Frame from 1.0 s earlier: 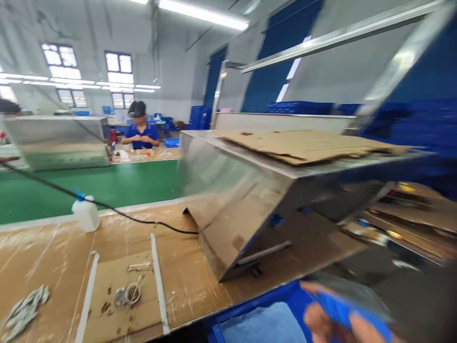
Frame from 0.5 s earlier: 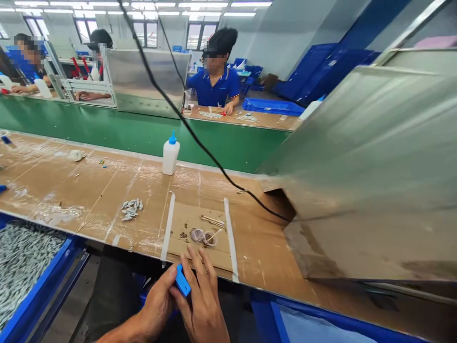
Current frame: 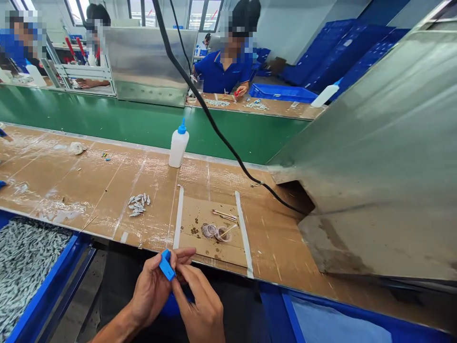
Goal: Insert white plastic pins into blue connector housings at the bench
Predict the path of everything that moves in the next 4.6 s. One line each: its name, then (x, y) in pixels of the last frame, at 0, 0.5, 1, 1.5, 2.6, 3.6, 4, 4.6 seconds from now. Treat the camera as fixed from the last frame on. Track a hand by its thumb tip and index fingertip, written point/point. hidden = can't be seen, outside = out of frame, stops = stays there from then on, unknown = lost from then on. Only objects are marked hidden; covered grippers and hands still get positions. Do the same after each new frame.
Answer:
blue connector housing: (167, 266) (171, 266) (168, 269) (162, 265) (161, 266) (170, 292) (167, 314) (171, 308)
white plastic pin: hidden (202, 282) (190, 283) (188, 287) (175, 281) (185, 300) (183, 318) (185, 318)
left hand: (162, 251)/(175, 270) (174, 271)/(176, 259) (161, 265)/(178, 260) (169, 271)/(168, 249) (163, 270)/(166, 246) (169, 300)/(181, 286) (170, 323)/(180, 309) (176, 315)/(177, 323)
right hand: (177, 276)/(172, 265) (205, 289)/(199, 278) (193, 291)/(188, 280) (192, 294)/(188, 283) (177, 292)/(173, 280) (188, 308)/(179, 300) (186, 320)/(179, 328) (187, 322)/(184, 334)

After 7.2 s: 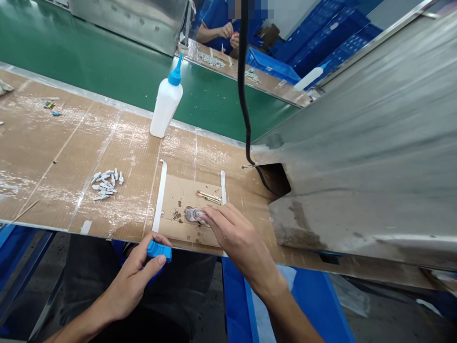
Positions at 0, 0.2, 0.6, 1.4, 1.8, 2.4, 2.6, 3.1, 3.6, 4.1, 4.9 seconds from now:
blue connector housing: (159, 251) (159, 247) (160, 240) (159, 239) (159, 240) (159, 244) (157, 249) (151, 294) (144, 330) outside (149, 338)
white plastic pin: (201, 215) (201, 216) (209, 218) (182, 242) (183, 243) (177, 248) (176, 254) (170, 299) (167, 337) outside outside
left hand: (164, 251)/(167, 251) (161, 247)/(166, 245) (164, 239)/(168, 238) (164, 238)/(168, 238) (162, 241)/(167, 239) (163, 246)/(169, 243) (164, 257)/(167, 248) (152, 304)/(157, 285) outside/(155, 320) outside outside/(160, 330)
right hand: (205, 218)/(199, 217) (205, 216)/(199, 217) (214, 221)/(208, 217) (186, 245)/(182, 243) (188, 246)/(184, 243) (183, 251)/(177, 249) (181, 258)/(174, 253) (177, 302)/(168, 297) outside outside outside

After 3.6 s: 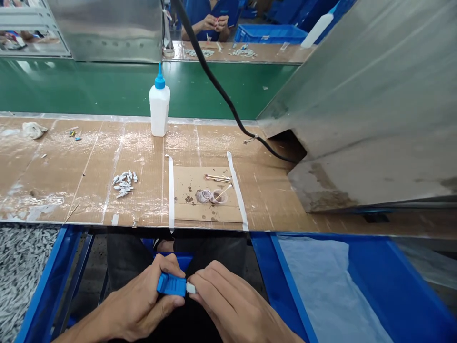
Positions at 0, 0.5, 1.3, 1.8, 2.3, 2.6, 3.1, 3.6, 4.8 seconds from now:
blue connector housing: (172, 285) (178, 306) (179, 294) (180, 300) (184, 307) (185, 292) (180, 284) (174, 278) (173, 286)
white plastic pin: (191, 288) (197, 309) (196, 297) (197, 301) (200, 308) (199, 291) (199, 286) (191, 286) (183, 298)
left hand: (176, 295)/(180, 279) (183, 318)/(186, 302) (185, 303)/(187, 289) (184, 309)/(187, 295) (189, 321)/(192, 306) (191, 302)/(196, 289) (177, 288)/(189, 271) (177, 274)/(178, 278) (174, 263)/(176, 284)
right hand: (196, 291)/(191, 297) (207, 309)/(196, 319) (202, 301)/(200, 313) (204, 307)/(196, 306) (206, 311)/(201, 326) (200, 297)/(192, 291) (202, 290)/(193, 275) (193, 289)/(190, 277) (185, 298)/(182, 312)

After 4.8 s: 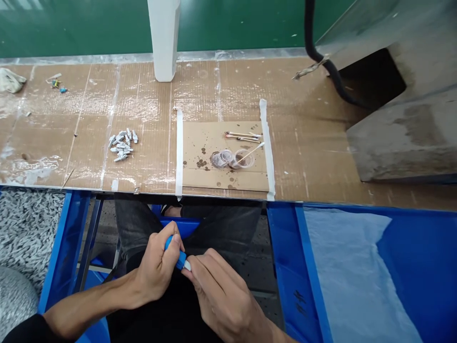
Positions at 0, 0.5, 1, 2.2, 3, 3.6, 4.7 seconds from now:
blue connector housing: (177, 254) (172, 258) (172, 265) (179, 242) (178, 245) (182, 240) (188, 264)
white plastic pin: (187, 266) (184, 269) (183, 274) (190, 248) (192, 252) hidden hidden
left hand: (179, 232)/(181, 252) (172, 238)/(177, 257) (172, 244)/(176, 262) (182, 224)/(182, 238) (182, 222)/(184, 241) (186, 222)/(184, 236) (187, 255)/(191, 267)
right hand: (190, 266)/(186, 279) (187, 272)/(182, 282) (187, 275)/(179, 287) (192, 252)/(191, 270) (189, 254)/(192, 279) (188, 248)/(195, 271) (196, 261)/(202, 288)

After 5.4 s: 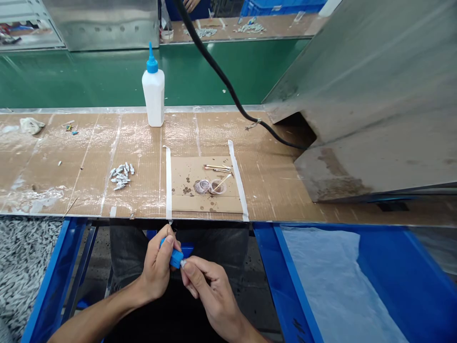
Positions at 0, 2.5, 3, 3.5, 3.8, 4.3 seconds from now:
blue connector housing: (174, 256) hidden hidden (144, 270) (156, 271) (159, 282)
white plastic pin: (183, 263) hidden hidden hidden (165, 283) hidden

